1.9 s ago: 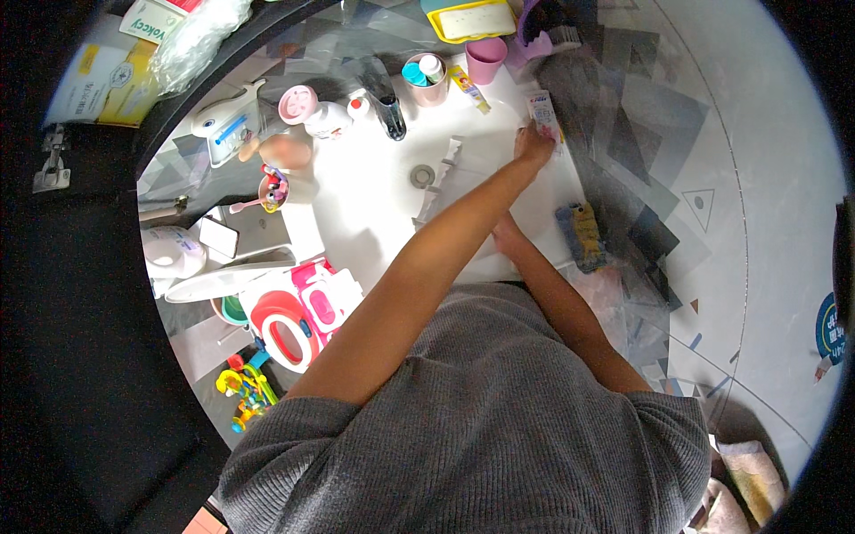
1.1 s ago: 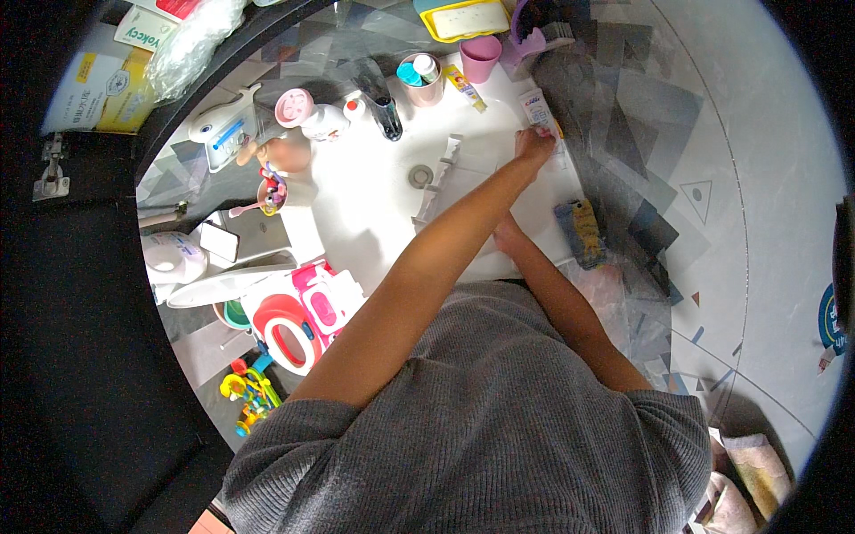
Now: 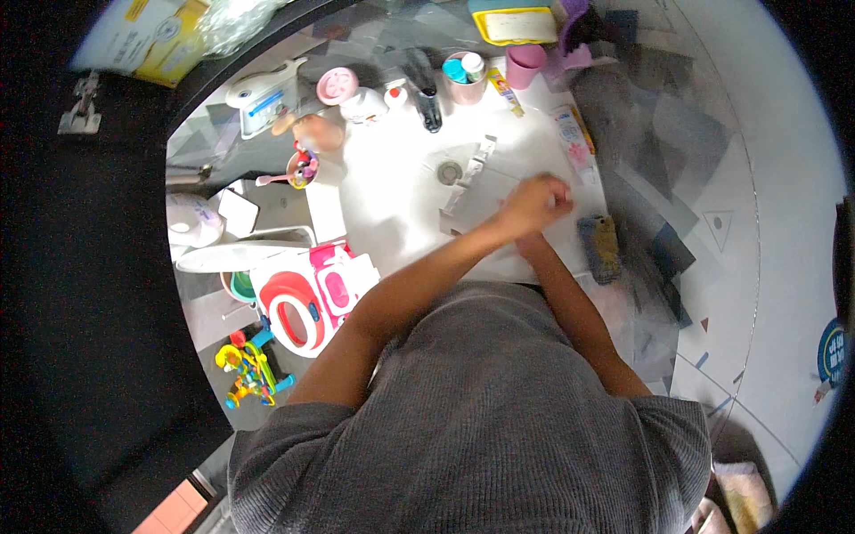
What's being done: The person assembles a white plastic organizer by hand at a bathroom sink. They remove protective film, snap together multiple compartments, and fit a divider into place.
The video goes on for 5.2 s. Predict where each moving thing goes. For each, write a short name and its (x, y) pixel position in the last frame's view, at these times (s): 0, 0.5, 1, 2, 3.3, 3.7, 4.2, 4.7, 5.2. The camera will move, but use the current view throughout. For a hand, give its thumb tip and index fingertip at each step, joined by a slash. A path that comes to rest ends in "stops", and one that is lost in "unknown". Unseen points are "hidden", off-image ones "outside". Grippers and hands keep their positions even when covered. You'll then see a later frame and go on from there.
left hand: (573, 207)/(567, 197) (342, 329)/(353, 326) (248, 230)/(261, 232) (251, 225)/(259, 220) (254, 224)/(258, 220) (253, 229)/(256, 221) (250, 228)/(256, 220) (246, 229)/(255, 224) (257, 220)/(261, 210)
right hand: (509, 208)/(503, 198) (500, 200)/(501, 208) (504, 202)/(499, 206) (508, 206)/(504, 211) (509, 209)/(506, 213) (505, 203)/(504, 214) (507, 207)/(510, 221) (505, 205)/(500, 212) (503, 204)/(499, 211)

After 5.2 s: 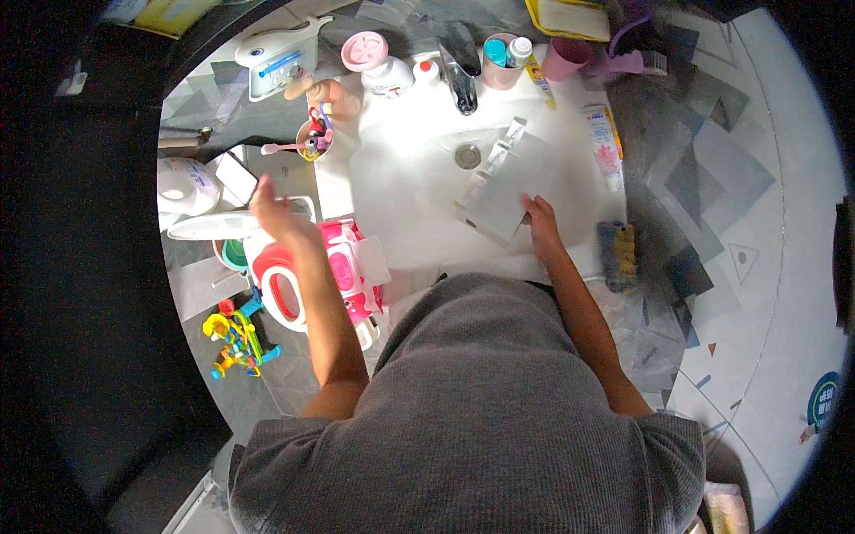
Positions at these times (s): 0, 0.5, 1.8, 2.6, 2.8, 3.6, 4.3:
white plastic compartment organizer: (505, 186) (496, 173) (469, 164) (477, 165) (478, 166) (487, 157) (499, 132)
chrome faucet lever: (460, 53) (452, 49) (448, 39) (452, 36) stops
left hand: (260, 189)/(266, 178) (468, 59)/(474, 72) (453, 151)/(442, 147) (472, 43)/(473, 56) (470, 47)/(472, 63) (431, 116)/(423, 112) (450, 133)/(454, 131)
right hand: (522, 195)/(516, 201) (510, 179)/(507, 195) (477, 183)/(478, 177) (484, 181)/(484, 180) (485, 181)/(484, 181) (492, 177)/(494, 178) (476, 184)/(484, 159)

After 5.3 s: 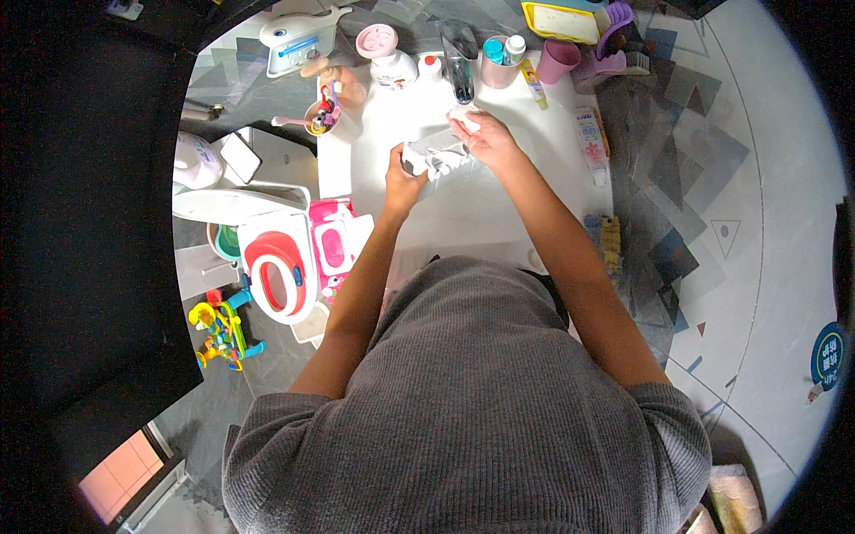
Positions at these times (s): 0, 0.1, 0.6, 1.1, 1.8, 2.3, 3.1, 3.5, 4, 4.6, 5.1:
white plastic compartment organizer: (449, 150) (450, 149) (475, 137) (494, 133) (493, 131) (483, 138) (478, 142) (491, 148) (469, 142) (465, 136) (455, 140)
small white cleaning wipe: (465, 120) (462, 121) (431, 146) (464, 134) (457, 128) (467, 135) (520, 133) (447, 156) (485, 142) (484, 138) (495, 145)
left hand: (432, 168)/(409, 144) (435, 167)/(413, 143) (436, 160)/(424, 131) (456, 145)/(453, 112) (445, 136)/(450, 103) (442, 147)/(443, 113) (432, 137)/(425, 127) (440, 134)/(442, 135) (435, 153)/(408, 124) (433, 154)/(408, 114) (420, 156)/(394, 115)
right hand: (465, 113)/(464, 105) (460, 112)/(460, 105) (446, 150)/(434, 136) (485, 146)/(477, 122) (477, 142)/(466, 119) (484, 150)/(478, 120) (521, 146)/(525, 126) (464, 158)/(449, 138) (485, 147)/(484, 128) (485, 145)/(485, 122) (501, 161)/(496, 135)

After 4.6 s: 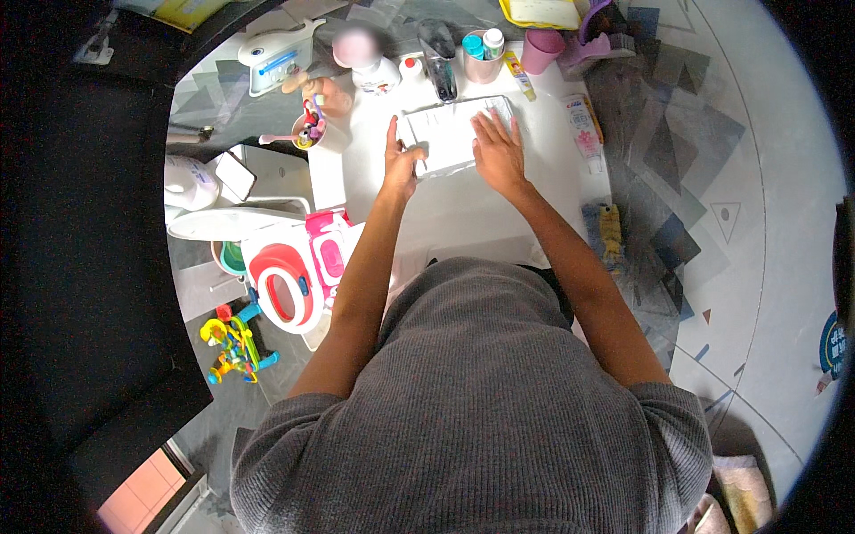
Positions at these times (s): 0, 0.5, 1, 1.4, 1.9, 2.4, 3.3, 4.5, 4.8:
white plastic compartment organizer: (456, 135) (446, 139) (447, 138) (449, 133) (465, 134) (480, 145) (472, 131) (445, 135) (439, 126)
small white cleaning wipe: (476, 135) (488, 142) (481, 140) (492, 132) (461, 148) (447, 140) (502, 133) (471, 125) (481, 103)
left hand: (425, 155)/(397, 117) (412, 158)/(383, 119) (412, 159)/(384, 122) (412, 152)/(383, 112) (424, 153)/(396, 117) (444, 154)/(417, 113) (454, 132)/(442, 95) (418, 157)/(402, 128) (412, 151)/(396, 121)
right hand: (477, 142)/(475, 119) (494, 156)/(487, 131) (487, 154)/(480, 130) (497, 141)/(493, 120) (447, 173)/(427, 148) (464, 160)/(444, 133) (500, 141)/(502, 121) (480, 116)/(481, 105) (474, 92)/(470, 65)

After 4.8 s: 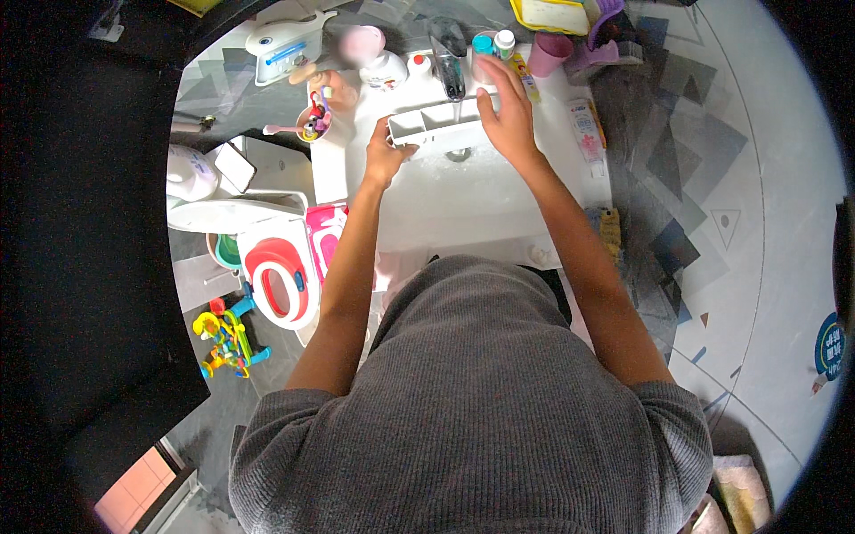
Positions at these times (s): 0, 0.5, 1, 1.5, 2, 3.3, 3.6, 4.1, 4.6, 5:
white plastic compartment organizer: (444, 124) (444, 127) (465, 149) (468, 145) (471, 149) (481, 152) (483, 147) (482, 147) (478, 147) (481, 156)
left hand: (416, 148)/(401, 118) (415, 150)/(401, 119) (420, 168)/(411, 131) (382, 156)/(406, 159) (418, 162)/(431, 161) (425, 163)/(439, 161) (426, 163)/(440, 162) (427, 159)/(440, 155) (421, 161)/(436, 159) (424, 166)/(436, 159)
right hand: (482, 92)/(480, 64) (473, 90)/(460, 62) (459, 178)/(457, 159) (474, 169)/(467, 167) (444, 180)/(471, 176) (466, 192)/(473, 185) (462, 178)/(460, 172) (461, 166)/(454, 145) (458, 178)/(453, 164) (456, 176)/(453, 151)

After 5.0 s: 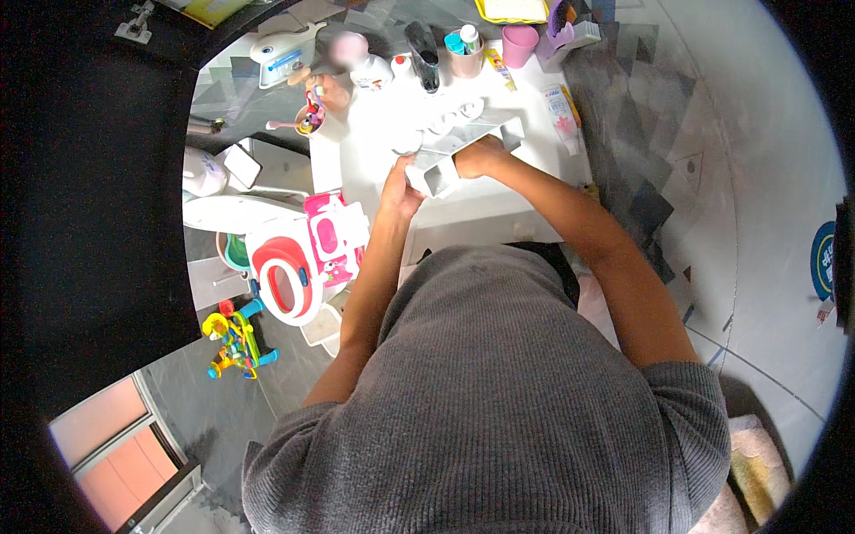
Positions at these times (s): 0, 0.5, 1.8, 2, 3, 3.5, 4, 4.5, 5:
white plastic compartment organizer: (461, 144) (457, 140) (454, 146) (458, 139) (450, 147) (451, 142) (443, 143) (450, 144) (443, 141)
left hand: (408, 156)/(420, 150) (410, 154)/(411, 146) (397, 147)/(411, 143) (405, 141)/(415, 138) (403, 144)/(405, 138) (402, 142)/(402, 135) (400, 146)/(390, 139) (413, 144)/(401, 138) (394, 141)/(394, 136)

